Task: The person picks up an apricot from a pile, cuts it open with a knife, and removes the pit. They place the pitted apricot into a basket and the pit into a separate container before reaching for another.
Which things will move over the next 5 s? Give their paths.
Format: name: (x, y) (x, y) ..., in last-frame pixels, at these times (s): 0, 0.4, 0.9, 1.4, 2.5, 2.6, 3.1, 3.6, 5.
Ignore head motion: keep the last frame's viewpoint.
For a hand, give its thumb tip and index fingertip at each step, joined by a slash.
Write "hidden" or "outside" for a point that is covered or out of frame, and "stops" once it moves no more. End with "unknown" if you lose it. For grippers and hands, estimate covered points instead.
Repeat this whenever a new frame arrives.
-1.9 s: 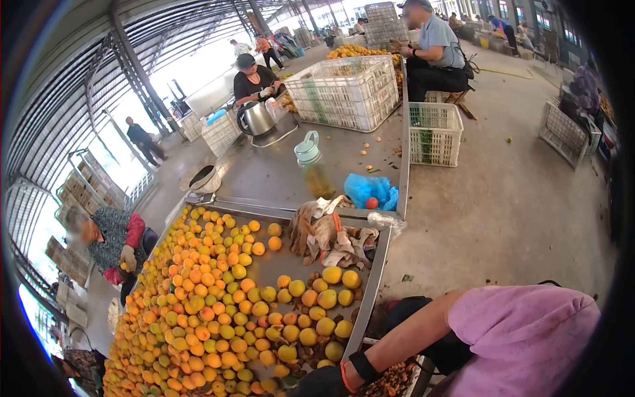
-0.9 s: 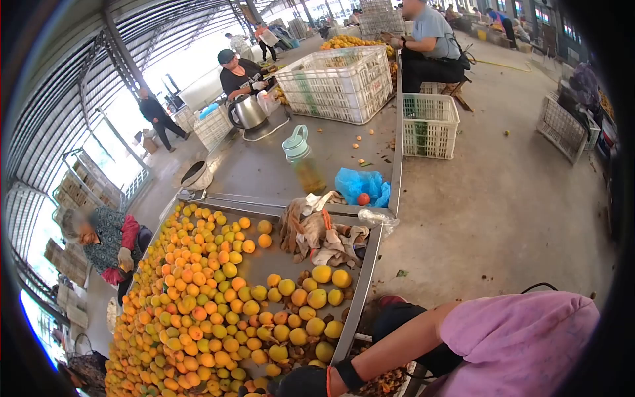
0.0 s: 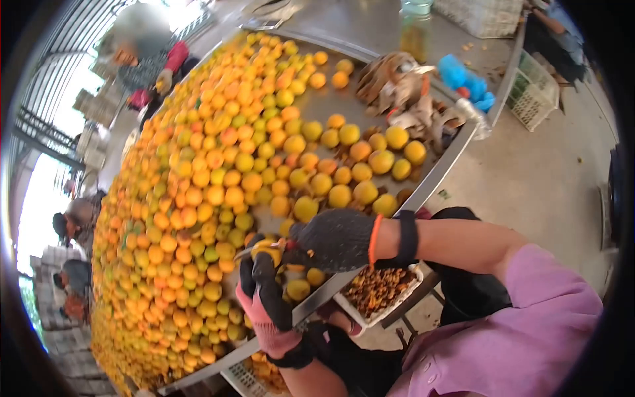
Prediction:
red-handled curved knife: (273, 247) (276, 248) (275, 241) (260, 251) (321, 195) stops
yellow apricot: (266, 252) (255, 245) (255, 243) (250, 258) (294, 275) (297, 271) (278, 302) (251, 341) (224, 315)
left hand: (259, 257)/(270, 249) (231, 258)/(254, 225) (238, 250)/(249, 226) (249, 247)/(258, 244) (263, 259)/(294, 240) (290, 275)/(289, 239) (290, 295)/(276, 268) (235, 356)/(222, 299) (202, 324)/(221, 301)
right hand: (303, 269)/(302, 255) (303, 269)/(297, 247) (296, 259)/(300, 237) (303, 279)/(290, 262) (309, 291)/(277, 254) (307, 288)/(283, 251) (290, 311)/(260, 284) (259, 337)/(247, 329) (227, 376)/(210, 358)

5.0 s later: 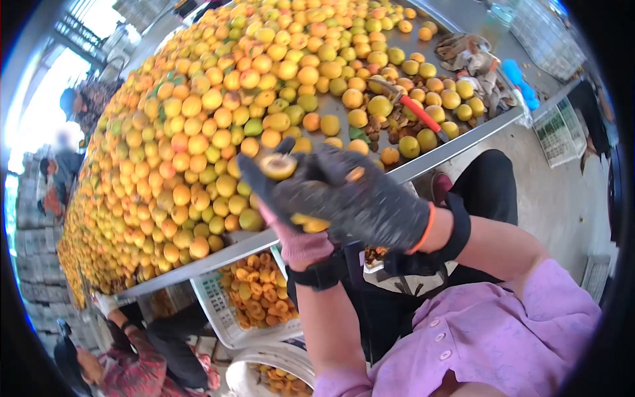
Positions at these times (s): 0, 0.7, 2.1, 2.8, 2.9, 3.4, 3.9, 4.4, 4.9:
red-handled curved knife: (405, 100) (399, 94) (467, 88) (447, 77) (440, 79) (451, 98) (419, 162) (400, 117) (448, 58)
yellow apricot: (278, 165) (311, 136) (403, 118) (392, 123) (388, 128) (383, 112) (368, 117) (315, 176) hidden
left hand: (245, 169)/(280, 148) (313, 128)/(285, 115) (414, 121)/(383, 74) (409, 125)/(379, 81) (399, 127)/(375, 85) (406, 109)/(357, 81) (353, 92)/(367, 107) (308, 143)/(305, 148) (240, 274)/(207, 280)
right hand: (281, 227)/(261, 196) (416, 110)/(416, 104) (454, 83)/(446, 90) (438, 76)/(427, 75) (430, 78)/(422, 80) (437, 81)/(430, 93) (411, 150)/(408, 132) (415, 127)/(416, 115) (456, 76)/(457, 72)

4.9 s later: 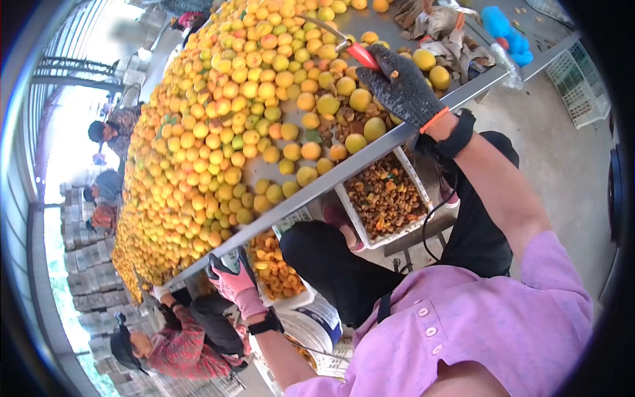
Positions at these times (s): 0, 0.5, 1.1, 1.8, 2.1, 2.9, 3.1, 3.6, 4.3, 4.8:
red-handled curved knife: (352, 49) (363, 49) (339, 129) (376, 271) (381, 268) (393, 257) (398, 248) (415, 223) (412, 221) (385, 203)
yellow-orange apricot: (312, 151) (306, 176) (296, 217) (357, 278) (360, 275) (364, 250) (374, 236) (402, 210) (381, 211) (357, 200)
left hand: (233, 258)/(212, 263) (311, 154)/(295, 144) (282, 211)/(283, 189) (390, 285)/(327, 252) (379, 282)/(340, 241) (320, 267)/(363, 209) (354, 235)/(373, 191) (398, 230)/(414, 191) (401, 227)/(395, 193) (352, 209)/(360, 188)
right hand: (357, 70)/(364, 61) (368, 63)/(378, 57) (352, 156)/(355, 136) (386, 289)/(393, 272) (394, 288)/(399, 272) (402, 285)/(400, 260) (407, 281)/(405, 252) (416, 252)/(418, 223) (417, 264)/(417, 230) (417, 225)/(409, 202)

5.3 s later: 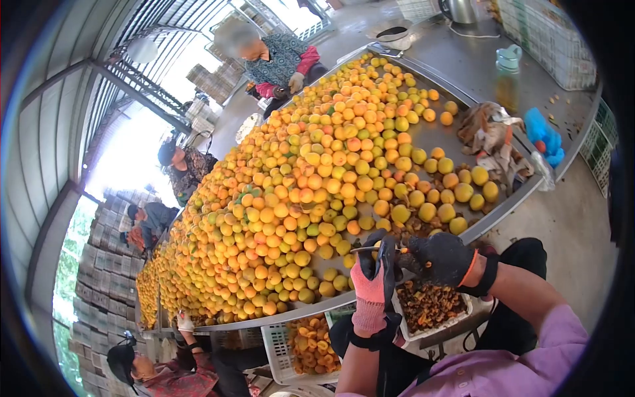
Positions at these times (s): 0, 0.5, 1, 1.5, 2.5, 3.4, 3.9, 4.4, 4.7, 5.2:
red-handled curved knife: (395, 249) (387, 212) (373, 236) (382, 216) (430, 224) (430, 218) (441, 223) (438, 216) (433, 229) (430, 227)
yellow-orange apricot: (378, 250) (375, 225) (369, 243) (373, 242) (370, 233) (372, 232) (377, 237) (383, 237) (385, 232) (375, 230)
left hand: (386, 245)/(383, 235) (377, 235)/(376, 220) (356, 242)/(371, 222) (370, 232)/(370, 226) (378, 225)/(351, 213) (387, 232)/(356, 210) (369, 226)/(354, 211) (376, 228)/(371, 211) (389, 232)/(379, 215) (378, 222)/(360, 216)
right hand: (405, 266)/(412, 253) (383, 234)/(384, 212) (376, 255)/(370, 236) (379, 230)/(385, 225) (411, 233)/(410, 219) (410, 227)/(410, 214) (416, 234)/(416, 221) (415, 233)/(411, 228) (406, 238)/(409, 233) (406, 231)/(403, 222)

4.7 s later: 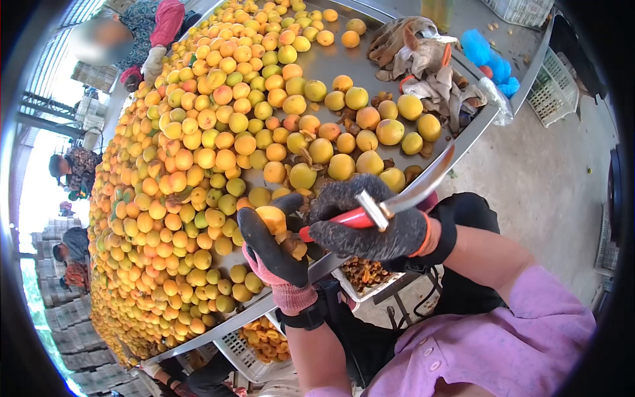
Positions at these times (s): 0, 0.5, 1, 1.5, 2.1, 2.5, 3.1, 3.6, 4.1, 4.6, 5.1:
red-handled curved knife: (362, 215) (358, 214) (345, 184) (372, 150) (350, 150) (380, 240) (397, 360) (401, 388) (407, 373) (416, 354) (423, 344)
yellow-orange apricot: (281, 231) (270, 214) (246, 235) hidden hidden hidden hidden hidden hidden hidden hidden
small orange apricot: hidden hidden (315, 231) (315, 231) (302, 238) (299, 316) (371, 383) outside (400, 393) (430, 369) (411, 372)
left hand: (287, 230)/(264, 203) (271, 204)/(246, 196) (218, 229)/(238, 216) (208, 337)/(178, 344) (305, 242)/(283, 223) (296, 304)/(292, 280) (364, 380)/(365, 352) (392, 391)/outside (373, 391)/(379, 351) (398, 364)/(404, 331) (396, 342)/(347, 359)
right hand: (318, 245)/(322, 230) (314, 231)/(305, 215) (313, 199)/(334, 189) (343, 180)/(366, 155) (339, 170)/(356, 144) (386, 276)/(388, 240) (401, 386)/(398, 368) outside/(410, 384) (412, 382)/(421, 366) (427, 356)/(434, 346) (435, 370)/(418, 362)

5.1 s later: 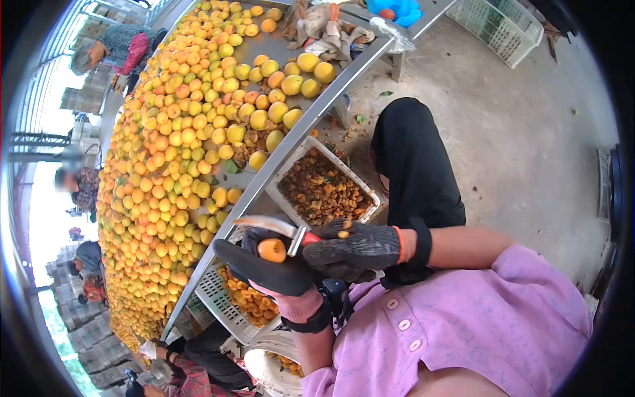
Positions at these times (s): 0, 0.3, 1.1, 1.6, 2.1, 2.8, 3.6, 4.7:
red-handled curved knife: (303, 237) (308, 247) (309, 230) (304, 227) (270, 207) (208, 128) (232, 111) (237, 102)
small orange apricot: (272, 250) (261, 251) (264, 237) (256, 239) (176, 212) (167, 123) (163, 125) (171, 123)
left hand: (276, 233)/(225, 234) (238, 233)/(255, 207) (271, 228)/(278, 214) (278, 223)/(267, 207) (213, 203)/(226, 188) (215, 155)/(214, 133) (210, 146)/(202, 131) (221, 151)/(201, 127)
right hand: (323, 271)/(307, 262) (321, 269)/(327, 248) (320, 261)/(314, 234) (313, 254)/(316, 234) (296, 229)/(290, 213) (204, 143)/(215, 137) (210, 131)/(210, 123) (220, 110)/(225, 120)

